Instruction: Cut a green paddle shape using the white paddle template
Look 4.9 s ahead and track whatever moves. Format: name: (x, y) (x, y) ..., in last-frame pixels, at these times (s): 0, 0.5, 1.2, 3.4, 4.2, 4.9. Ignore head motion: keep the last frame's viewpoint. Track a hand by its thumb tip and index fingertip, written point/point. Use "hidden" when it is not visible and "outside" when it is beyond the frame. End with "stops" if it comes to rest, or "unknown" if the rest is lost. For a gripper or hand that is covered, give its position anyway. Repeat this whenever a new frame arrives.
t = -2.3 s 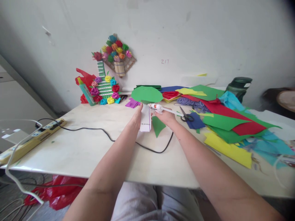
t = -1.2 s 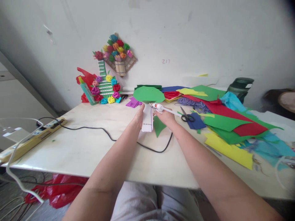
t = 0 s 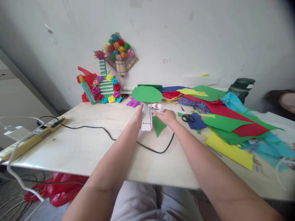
green paper paddle cutout: (147, 95) (147, 95) (145, 95) (140, 94) stops
left hand: (142, 104)/(151, 108) (142, 104)/(151, 107) (140, 103)/(150, 107) (136, 102)/(146, 105) stops

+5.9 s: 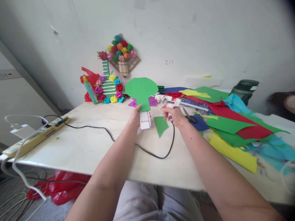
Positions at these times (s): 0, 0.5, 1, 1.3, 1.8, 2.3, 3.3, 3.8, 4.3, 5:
green paper paddle cutout: (142, 91) (144, 91) (149, 94) (156, 95) (163, 92) (163, 90) (156, 89) (151, 88) (150, 87) (138, 83)
white paddle template: (145, 120) (145, 121) (147, 121) (148, 124) (149, 126) (148, 126) (148, 123) (148, 123) (146, 121) (147, 117)
white hot glue gun: (167, 101) (167, 102) (170, 99) (175, 98) (178, 98) (170, 101) (162, 104) (180, 98) (176, 102) (166, 107)
left hand: (141, 105)/(146, 106) (145, 108)/(146, 107) (150, 109)/(153, 109) (143, 102)/(158, 111) (147, 105)/(159, 112) (145, 105)/(158, 111) (141, 104)/(156, 107) (144, 103)/(152, 107) (149, 107)/(149, 108) (146, 106)/(144, 104)
right hand: (163, 110)/(164, 110) (161, 109)/(163, 110) (164, 104)/(164, 104) (167, 102)/(167, 101) (171, 101)/(168, 101) (165, 104)/(162, 104) (156, 109)/(155, 110) (171, 100)/(172, 101) (167, 103)/(168, 105) (156, 111)/(160, 110)

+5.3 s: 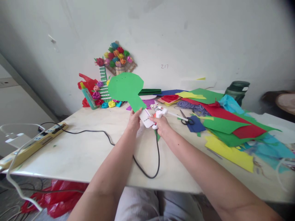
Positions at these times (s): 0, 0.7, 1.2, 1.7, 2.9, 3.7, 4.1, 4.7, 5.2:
green paper paddle cutout: (127, 89) (121, 96) (118, 100) (123, 96) (122, 96) (119, 98) (117, 100) (119, 98) (120, 95)
white paddle template: (147, 119) (143, 124) (144, 124) (146, 122) (145, 122) (144, 123) (143, 124) (144, 123) (144, 121)
white hot glue gun: (159, 111) (154, 113) (155, 114) (156, 113) (156, 112) (154, 114) (153, 114) (155, 113) (154, 111)
right hand: (149, 117)/(154, 115) (145, 123)/(149, 120) (146, 123)/(149, 119) (147, 122)/(152, 118) (147, 121)/(151, 118) (146, 122)/(150, 119) (146, 123)/(149, 120) (146, 122)/(149, 119) (146, 120)/(150, 118)

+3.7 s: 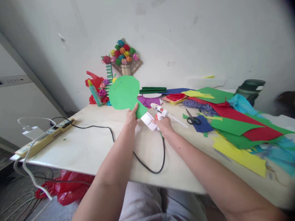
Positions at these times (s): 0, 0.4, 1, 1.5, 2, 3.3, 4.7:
green paper paddle cutout: (125, 95) (123, 97) (125, 96) (126, 92) (132, 92) (143, 87) (143, 89)
white paddle template: (149, 121) (148, 122) (149, 121) (149, 119) (151, 118) (158, 114) (156, 123)
white hot glue gun: (160, 112) (159, 112) (160, 111) (160, 109) (163, 109) (171, 107) (171, 107)
left hand: (137, 104)/(136, 104) (128, 103)/(129, 103) (133, 103)/(134, 103) (137, 103)/(136, 102) (144, 105)/(142, 104) (156, 101)/(153, 102) (150, 105)/(150, 104)
right hand: (151, 120)/(155, 118) (151, 121)/(154, 118) (151, 120)/(155, 118) (151, 118)/(155, 116) (153, 117)/(157, 115) (161, 113)/(165, 112) (160, 112)/(165, 111)

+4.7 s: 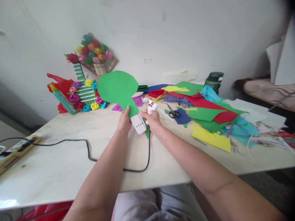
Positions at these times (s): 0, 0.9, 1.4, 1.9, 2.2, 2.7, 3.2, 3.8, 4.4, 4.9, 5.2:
green paper paddle cutout: (119, 90) (125, 86) (126, 85) (127, 86) (127, 89) (127, 90) (116, 93) (114, 95) (112, 94) stops
left hand: (130, 106)/(130, 105) (135, 106)/(136, 104) (135, 106)/(136, 104) (136, 106)/(136, 104) (137, 109)/(134, 107) (138, 112)/(134, 106) (131, 114)/(127, 108) (116, 106)/(124, 106) stops
right hand: (140, 112)/(146, 110) (139, 113)/(145, 110) (138, 112)/(145, 109) (138, 113)/(143, 108) (143, 109)/(146, 109) (148, 106)/(149, 107) (146, 106)/(148, 108) (146, 109)/(146, 113) (144, 114)/(148, 119) (143, 116)/(148, 119) (143, 116)/(149, 120)

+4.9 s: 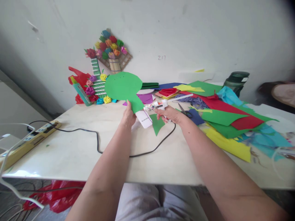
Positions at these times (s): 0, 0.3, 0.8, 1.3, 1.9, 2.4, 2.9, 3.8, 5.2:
white paddle template: (144, 119) (144, 119) (144, 119) (143, 119) (141, 121) (141, 122) (141, 122) (140, 121) (138, 121)

